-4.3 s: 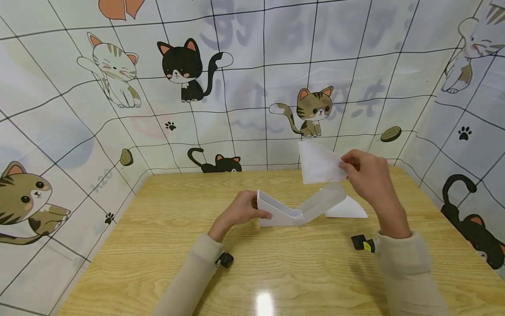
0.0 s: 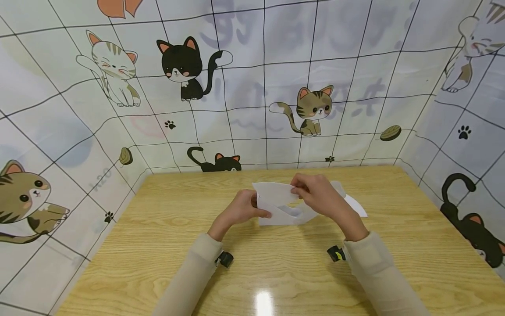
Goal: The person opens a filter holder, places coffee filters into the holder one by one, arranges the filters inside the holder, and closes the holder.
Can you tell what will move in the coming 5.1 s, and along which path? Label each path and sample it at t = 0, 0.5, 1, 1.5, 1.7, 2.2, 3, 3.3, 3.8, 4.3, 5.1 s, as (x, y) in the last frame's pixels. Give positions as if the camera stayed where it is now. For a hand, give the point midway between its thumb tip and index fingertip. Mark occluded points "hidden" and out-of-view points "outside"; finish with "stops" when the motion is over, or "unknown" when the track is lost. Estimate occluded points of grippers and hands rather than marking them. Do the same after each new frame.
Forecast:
right hand: (295, 192) (295, 193) (297, 194) (297, 199) (297, 201) (297, 204) (296, 207) (296, 208) (296, 210) (292, 211) (292, 213)

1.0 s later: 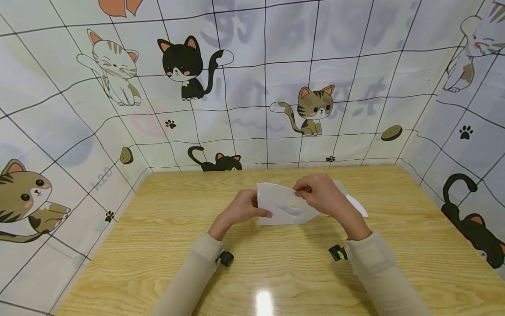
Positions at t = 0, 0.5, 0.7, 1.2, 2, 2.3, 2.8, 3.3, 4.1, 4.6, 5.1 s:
right hand: (297, 194) (298, 198) (298, 201) (297, 204) (297, 207) (297, 208) (296, 210) (293, 211) (293, 213) stops

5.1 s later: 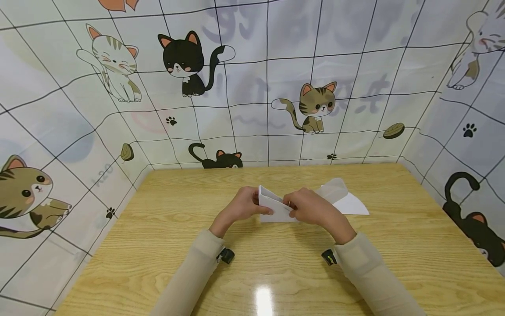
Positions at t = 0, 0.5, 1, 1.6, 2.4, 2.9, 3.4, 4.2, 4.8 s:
right hand: (291, 212) (290, 206) (305, 187) (336, 168) (351, 177) (356, 188) (356, 196) (358, 200) (358, 199)

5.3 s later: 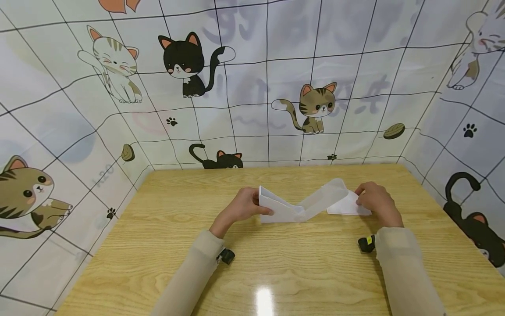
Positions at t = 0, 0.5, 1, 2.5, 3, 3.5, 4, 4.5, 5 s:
white paper coffee filter: (345, 202) (344, 200) (345, 198) (348, 186) (347, 181) (346, 177) (345, 171) (344, 166) (343, 162)
right hand: (361, 199) (364, 197) (365, 195) (370, 183) (368, 179) (368, 174) (369, 170) (369, 165) (368, 159)

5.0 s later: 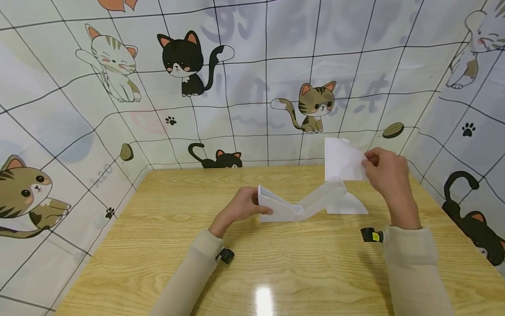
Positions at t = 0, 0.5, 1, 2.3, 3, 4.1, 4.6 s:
white paper coffee filter: (342, 161) (342, 157) (337, 157) (309, 166) (298, 171) (282, 179) (279, 181)
right hand: (368, 158) (369, 154) (365, 154) (333, 165) (321, 170) (304, 178) (301, 180)

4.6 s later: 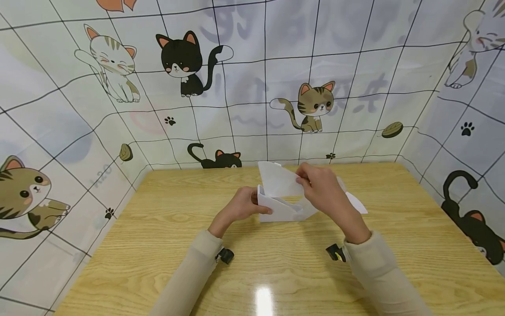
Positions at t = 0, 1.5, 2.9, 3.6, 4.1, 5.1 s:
white paper coffee filter: (279, 181) (275, 187) (277, 194) (276, 196) stops
right hand: (300, 180) (295, 188) (297, 194) (296, 199) stops

